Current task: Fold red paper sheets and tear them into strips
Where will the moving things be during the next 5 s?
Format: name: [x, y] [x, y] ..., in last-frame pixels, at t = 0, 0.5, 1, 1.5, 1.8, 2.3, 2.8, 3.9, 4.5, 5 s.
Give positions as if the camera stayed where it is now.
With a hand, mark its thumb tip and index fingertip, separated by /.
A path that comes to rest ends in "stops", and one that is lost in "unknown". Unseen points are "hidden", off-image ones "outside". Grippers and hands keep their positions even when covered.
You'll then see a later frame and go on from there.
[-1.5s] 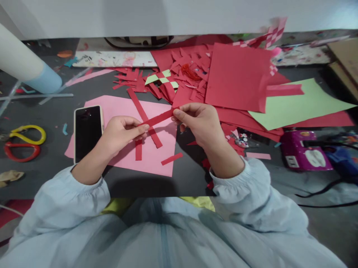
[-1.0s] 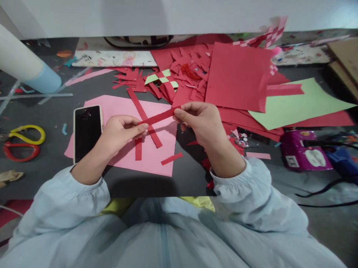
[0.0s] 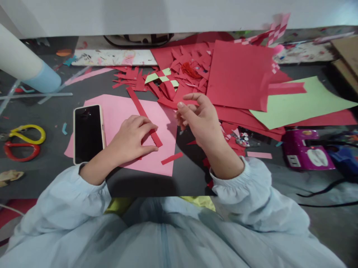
red paper strip: [169, 103] [162, 100] stops
red paper strip: [142, 112] [146, 115] [148, 122] [151, 122] [151, 124] [150, 125] [151, 121] [147, 120] [153, 135] [153, 134]
left hand: [160, 150]/[157, 130] [154, 131]/[156, 131] [148, 120]/[147, 125] [151, 122]/[145, 118] [149, 120]/[143, 118] [148, 123]/[146, 121] [147, 122]/[143, 119] [145, 120]/[142, 118] [152, 126]/[141, 104] [155, 124]/[147, 126]
right hand: [174, 103]/[184, 100] [161, 123]/[159, 120] [156, 133]/[161, 131] [156, 134]/[164, 141] [154, 136]/[162, 144] [153, 129]/[160, 139] [155, 124]/[157, 128] [156, 128]/[159, 136] [148, 141]/[154, 140] [148, 143]/[159, 140]

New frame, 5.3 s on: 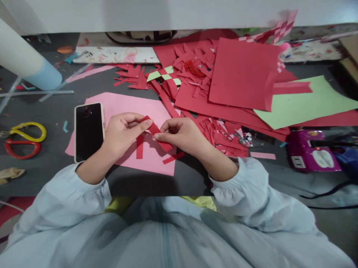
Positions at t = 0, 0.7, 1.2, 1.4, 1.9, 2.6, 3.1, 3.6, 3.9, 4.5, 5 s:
red paper strip: [164, 98] [164, 98] [164, 98] [164, 98] [164, 98] [164, 98] [164, 98] [164, 98] [164, 98] [166, 100] [170, 107]
red paper strip: [155, 132] [155, 131] [152, 129] [152, 129] [150, 127] [149, 125] [148, 124] [148, 124] [149, 125] [148, 135] [146, 134]
left hand: [156, 122]/[150, 124] [154, 120]/[149, 123] [147, 117]/[144, 122] [147, 117]/[143, 121] [142, 113]/[140, 118] [141, 110]/[137, 115] [139, 107]/[135, 114] [138, 107]/[134, 116] [141, 109]/[136, 116] [144, 119]/[144, 120] [142, 119]/[143, 120]
right hand: [149, 139]/[162, 139] [150, 138]/[162, 141] [151, 144]/[159, 144] [153, 139]/[159, 145] [152, 143]/[159, 144] [153, 139]/[164, 140] [154, 136]/[161, 141] [154, 136]/[164, 142] [155, 137]/[168, 144] [173, 120]/[175, 115] [183, 116]/[178, 110]

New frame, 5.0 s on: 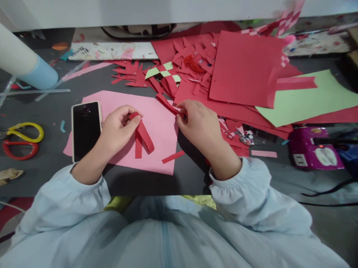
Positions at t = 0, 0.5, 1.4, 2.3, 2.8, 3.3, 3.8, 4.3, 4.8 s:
red paper strip: [169, 105] [160, 109] [146, 136] [144, 145] stops
red paper strip: [144, 134] [140, 138] [135, 150] stops
red paper strip: hidden hidden [165, 87] [161, 85] [161, 87] [151, 122] [156, 136] stops
large red paper sheet: [224, 109] [224, 109] [224, 109] [224, 109] [224, 109] [224, 109] [224, 109] [231, 111] [199, 75]
left hand: [140, 119]/[141, 119] [136, 121]/[138, 116] [136, 124]/[143, 119] [137, 126]/[143, 125] [136, 125]/[142, 125] [135, 124]/[143, 124] [136, 127]/[145, 130] stops
right hand: [182, 115]/[177, 108] [175, 119]/[167, 113] [165, 120]/[162, 114] [158, 103]/[157, 101] [158, 105]/[157, 101] [158, 119]/[161, 127] [162, 117]/[165, 125] [181, 103]/[184, 94] [208, 81]/[207, 64]

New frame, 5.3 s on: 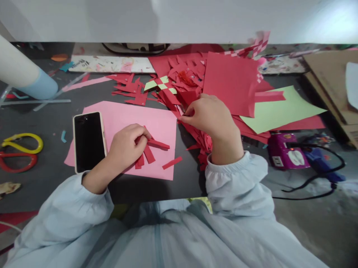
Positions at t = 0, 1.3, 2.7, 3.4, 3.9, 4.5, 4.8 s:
red paper strip: [180, 118] [166, 148] [157, 136] [154, 139] [154, 141] [153, 142] [144, 131]
left hand: [141, 138]/[149, 142] [154, 128]/[152, 140] [152, 144]/[153, 151] [149, 130]/[147, 129] [150, 132]/[148, 131] [149, 132]/[147, 135] [138, 120]/[134, 129]
right hand: [184, 115]/[186, 117] [156, 135]/[156, 127] [151, 138]/[158, 131] [148, 141]/[159, 130] [148, 144]/[158, 131] [149, 143]/[156, 130] [149, 147]/[150, 139]

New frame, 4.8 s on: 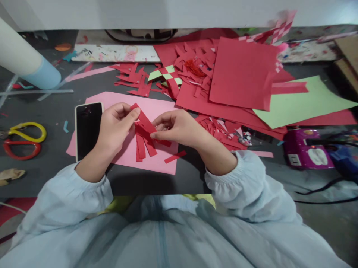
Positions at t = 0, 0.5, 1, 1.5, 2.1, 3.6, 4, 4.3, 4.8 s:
red paper strip: [145, 122] [143, 120] [143, 118] [145, 119] [146, 132] [148, 140] stops
large red paper sheet: [223, 109] [223, 109] [223, 109] [223, 109] [223, 109] [198, 93] [201, 85] [216, 75] [204, 78]
left hand: [139, 110]/[135, 119] [134, 106]/[130, 114] [132, 104]/[128, 112] [131, 106]/[127, 114] [140, 118]/[137, 122] [140, 122]/[144, 120] stops
right hand: [150, 138]/[151, 130] [149, 137]/[154, 142] [150, 135]/[156, 140] [152, 131]/[162, 138] [160, 115]/[163, 122] [192, 107]/[189, 107] [207, 99]/[198, 108] [227, 86]/[215, 87] [210, 98]/[205, 89]

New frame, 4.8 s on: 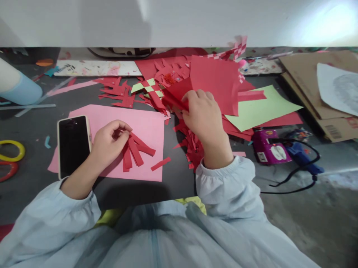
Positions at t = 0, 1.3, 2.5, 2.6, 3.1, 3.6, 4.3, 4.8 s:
square red paper sheet: [215, 82] [215, 82] [215, 82] [219, 83] [251, 46] [166, 94] [149, 114] [128, 137]
large red paper sheet: [181, 93] [207, 86] [226, 119] stops
left hand: [126, 133]/[131, 132] [155, 145]/[155, 140] [165, 134]/[166, 131] [165, 135]/[166, 132] [162, 133]/[166, 130] [144, 121]/[151, 102] [129, 112]/[129, 107] [113, 112]/[114, 109]
right hand: [188, 109]/[183, 101] [211, 104]/[215, 97] [184, 107]/[204, 84] [195, 105]/[204, 87] [238, 85]/[234, 68] [170, 118]/[156, 116] [152, 142]/[138, 144] [164, 118]/[168, 121]

